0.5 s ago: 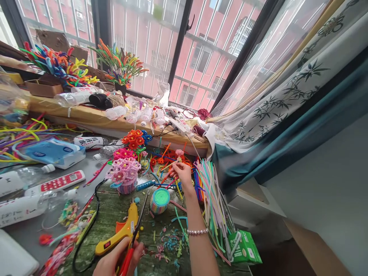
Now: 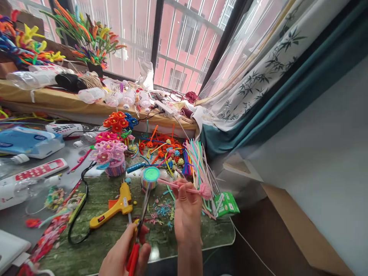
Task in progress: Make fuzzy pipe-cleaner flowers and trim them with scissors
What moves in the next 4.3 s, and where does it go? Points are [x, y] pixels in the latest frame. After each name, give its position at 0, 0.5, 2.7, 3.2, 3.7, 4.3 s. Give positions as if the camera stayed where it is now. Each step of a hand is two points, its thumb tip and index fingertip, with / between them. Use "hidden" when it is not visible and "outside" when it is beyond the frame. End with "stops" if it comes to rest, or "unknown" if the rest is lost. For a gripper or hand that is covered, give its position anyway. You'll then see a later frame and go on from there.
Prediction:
scissors with red and yellow handles: hidden [153, 245] hidden [160, 240] [131, 214] [115, 205]
pink pipe-cleaner flower with stem: [198, 190] [206, 209] [208, 212] [205, 208] [185, 214] [161, 227]
right hand: [180, 185]/[177, 189] [187, 201]/[185, 210] [190, 205]/[186, 212] [188, 204]/[184, 207] [158, 214]/[161, 216] [162, 239]/[162, 216]

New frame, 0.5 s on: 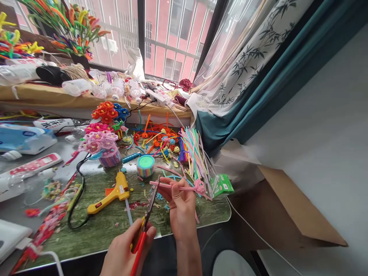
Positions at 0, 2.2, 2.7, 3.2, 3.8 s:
scissors with red and yellow handles: [145, 224] hidden [153, 220] [122, 199] [104, 191]
pink pipe-cleaner flower with stem: [194, 188] [199, 192] [196, 189] [175, 195] [153, 209]
right hand: [174, 181]/[175, 191] [179, 186]/[178, 194] [179, 186]/[177, 190] [145, 195]/[150, 198] [153, 218]/[155, 199]

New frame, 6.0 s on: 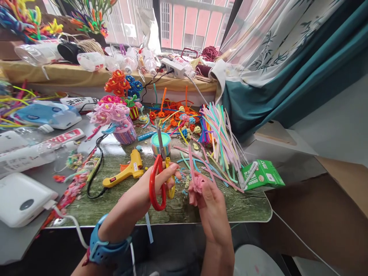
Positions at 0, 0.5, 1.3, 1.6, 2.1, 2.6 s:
scissors with red and yellow handles: [162, 159] [168, 160] [158, 193] [157, 197] [157, 197] [155, 198]
pink pipe-cleaner flower with stem: [197, 181] [201, 184] [198, 179] [193, 179] [190, 179] [189, 180]
left hand: [182, 163]/[179, 174] [185, 161]/[188, 169] [165, 205]/[159, 188] [161, 210]/[149, 204] [160, 209]/[150, 204] [153, 208]/[145, 208]
right hand: [202, 179]/[189, 176] [200, 182]/[196, 177] [193, 187]/[194, 175] [184, 188]/[186, 175] [181, 186]/[183, 174] [179, 186]/[181, 174]

